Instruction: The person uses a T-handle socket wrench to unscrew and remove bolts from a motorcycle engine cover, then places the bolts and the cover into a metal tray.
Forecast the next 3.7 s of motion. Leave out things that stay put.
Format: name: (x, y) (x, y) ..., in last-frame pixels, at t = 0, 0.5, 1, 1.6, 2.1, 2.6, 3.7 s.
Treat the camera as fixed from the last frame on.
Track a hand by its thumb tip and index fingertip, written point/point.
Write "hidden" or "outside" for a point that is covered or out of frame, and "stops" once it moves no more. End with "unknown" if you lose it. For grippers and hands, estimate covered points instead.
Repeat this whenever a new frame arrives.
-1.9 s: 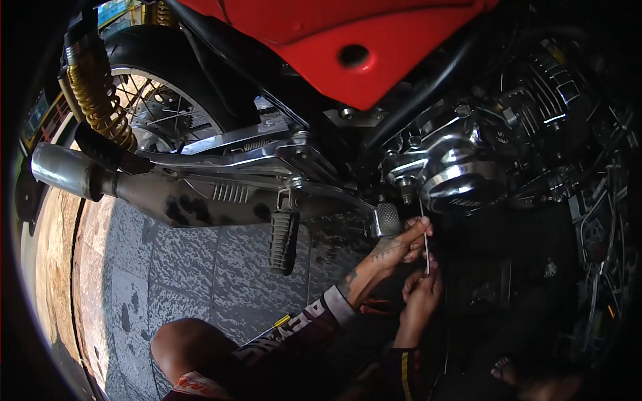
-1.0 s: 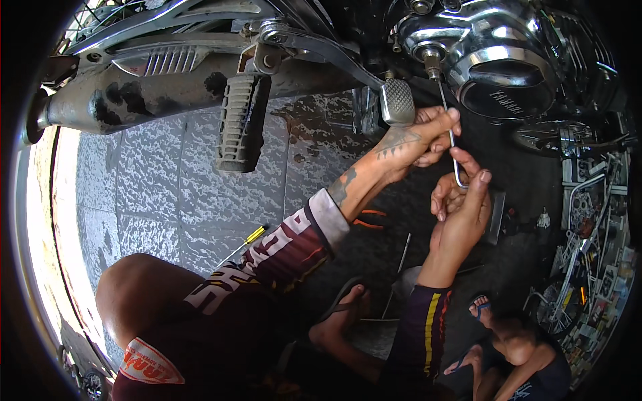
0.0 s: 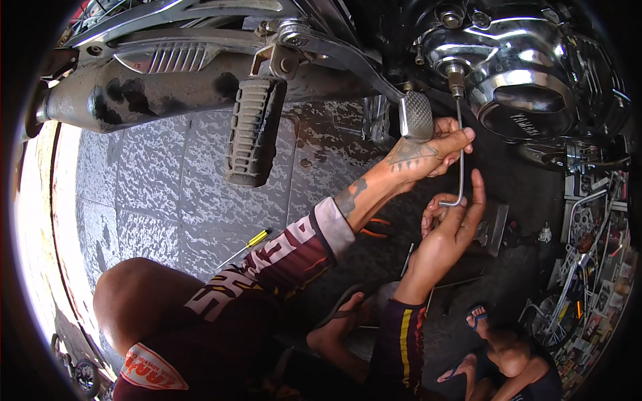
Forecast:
left hand: (474, 131)/(463, 148) (474, 124)/(466, 142) (474, 130)/(465, 149) (470, 135)/(465, 155) (471, 129)/(464, 145) (469, 141)/(463, 163) (473, 133)/(468, 157)
right hand: (466, 194)/(476, 174) (473, 190)/(475, 164) (454, 192)/(485, 165) (485, 191)/(467, 169) (463, 191)/(449, 177) (461, 192)/(474, 167) (484, 188)/(476, 163)

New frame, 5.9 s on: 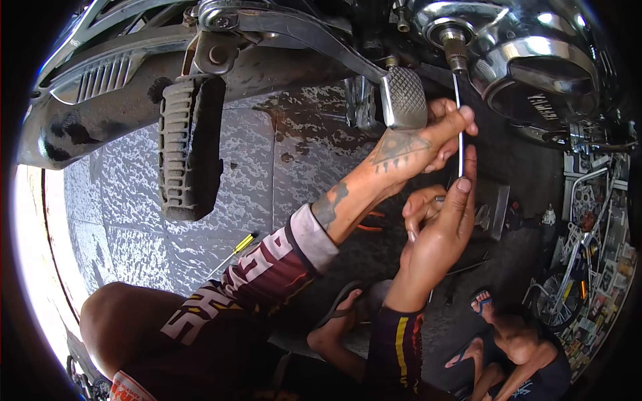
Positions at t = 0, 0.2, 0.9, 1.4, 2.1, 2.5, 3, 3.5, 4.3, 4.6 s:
left hand: (469, 109)/(466, 136) (466, 123)/(458, 149) (470, 105)/(467, 130) (472, 119)/(469, 153) (471, 113)/(467, 141) (471, 115)/(460, 136) (466, 107)/(460, 138) (475, 108)/(466, 138) (473, 108)/(472, 137) (468, 109)/(464, 138)
right hand: (462, 180)/(458, 150) (458, 179)/(461, 147) (470, 188)/(444, 169) (480, 185)/(436, 219) (456, 186)/(447, 172) (466, 187)/(425, 192) (454, 185)/(429, 188) (456, 187)/(443, 178) (477, 188)/(459, 206) (462, 190)/(432, 190)

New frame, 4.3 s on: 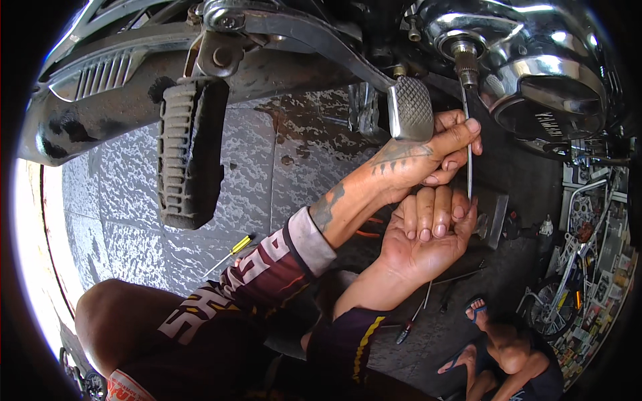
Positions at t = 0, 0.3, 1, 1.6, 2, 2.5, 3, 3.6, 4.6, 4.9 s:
L-shaped metal hex key: (468, 143) (462, 146) (458, 142) (449, 176) (426, 135) (424, 129) (413, 125) (395, 134) (412, 149) (411, 136)
left hand: (478, 120)/(475, 149) (472, 122)/(467, 150) (471, 119)/(463, 145) (459, 175)/(457, 198) (428, 113)/(444, 153) (419, 96)/(438, 136) (417, 75)/(429, 116) (407, 55)/(406, 97) (433, 90)/(421, 120) (421, 71)/(418, 108)
right hand: (478, 200)/(459, 218) (462, 201)/(432, 200) (460, 191)/(409, 210) (459, 242)/(435, 235) (434, 222)/(416, 210) (426, 210)/(413, 198) (410, 206)/(394, 207) (419, 197)/(374, 229) (404, 225)/(348, 233) (404, 213)/(353, 226)

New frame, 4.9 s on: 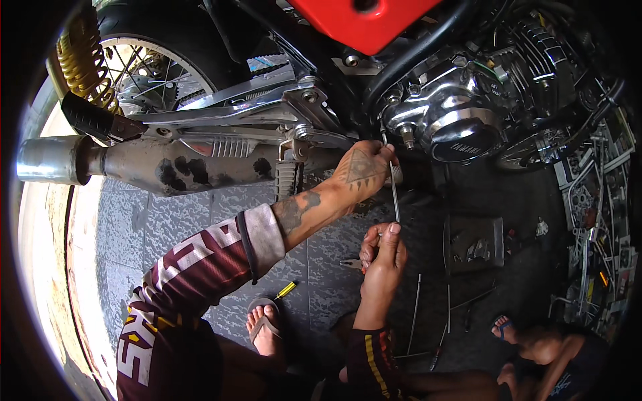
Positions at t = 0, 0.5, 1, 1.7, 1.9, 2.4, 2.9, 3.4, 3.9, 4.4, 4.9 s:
L-shaped metal hex key: (392, 181) (392, 171) (388, 175) (390, 170) stops
left hand: (392, 145)/(395, 166) (397, 148)/(399, 171) (403, 175)/(394, 199) (403, 162)/(398, 188) (408, 158)/(401, 185) (407, 169)/(399, 195) (406, 161)/(401, 185) (401, 158)/(398, 183) (397, 154)/(394, 175) (405, 162)/(404, 185) (405, 160)/(401, 184)
right hand: (397, 223)/(370, 238) (400, 216)/(369, 234) (382, 223)/(397, 204) (413, 218)/(396, 209) (406, 217)/(384, 212) (383, 222)/(390, 210) (416, 215)/(398, 199) (393, 205)/(369, 238) (370, 228)/(373, 208) (425, 212)/(404, 192) (412, 210)/(400, 186)

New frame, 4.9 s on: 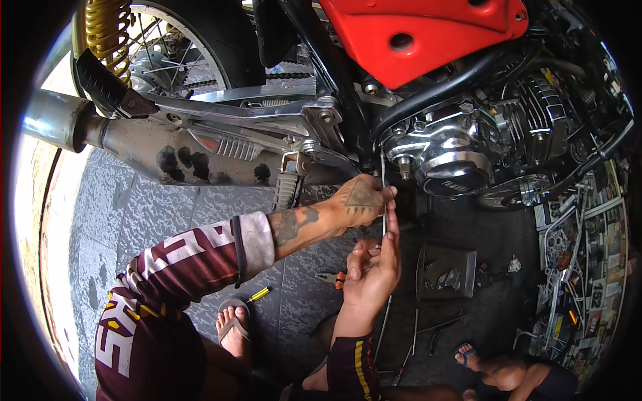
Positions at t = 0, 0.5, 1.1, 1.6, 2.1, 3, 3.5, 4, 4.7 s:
left hand: (398, 189)/(390, 210) (392, 185)/(382, 210) (396, 180)/(390, 201) (393, 187)/(387, 208) (391, 180)/(385, 198) (397, 179)/(388, 206) (399, 179)/(393, 204) (395, 180)/(390, 205) (392, 185)/(386, 208)
right hand: (398, 236)/(389, 212) (372, 241)/(396, 215) (387, 241)/(386, 224) (362, 241)/(382, 219) (386, 233)/(383, 219) (390, 226)/(367, 253) (403, 233)/(396, 220) (390, 239)/(383, 230) (370, 235)/(375, 223)

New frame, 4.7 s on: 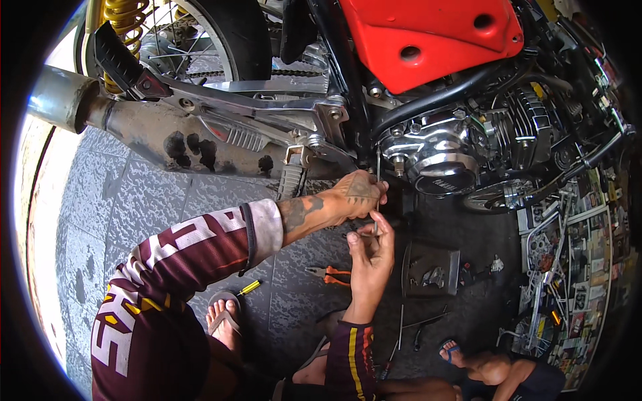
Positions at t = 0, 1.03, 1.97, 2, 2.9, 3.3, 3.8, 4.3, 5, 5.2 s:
left hand: (387, 183)/(380, 205) (389, 177)/(383, 197) (390, 173)/(384, 194) (393, 172)/(386, 192) (393, 176)/(388, 197) (394, 178)/(389, 199) (395, 179)/(390, 200) (387, 177)/(381, 199) (394, 182)/(386, 202) (392, 187)/(385, 207)
right hand: (366, 229)/(371, 218) (383, 228)/(350, 226) (381, 227)/(373, 224) (392, 225)/(380, 225) (378, 231)/(375, 223) (393, 233)/(362, 233) (400, 223)/(377, 241) (395, 229)/(375, 220) (381, 226)/(362, 221) (380, 234)/(384, 223)

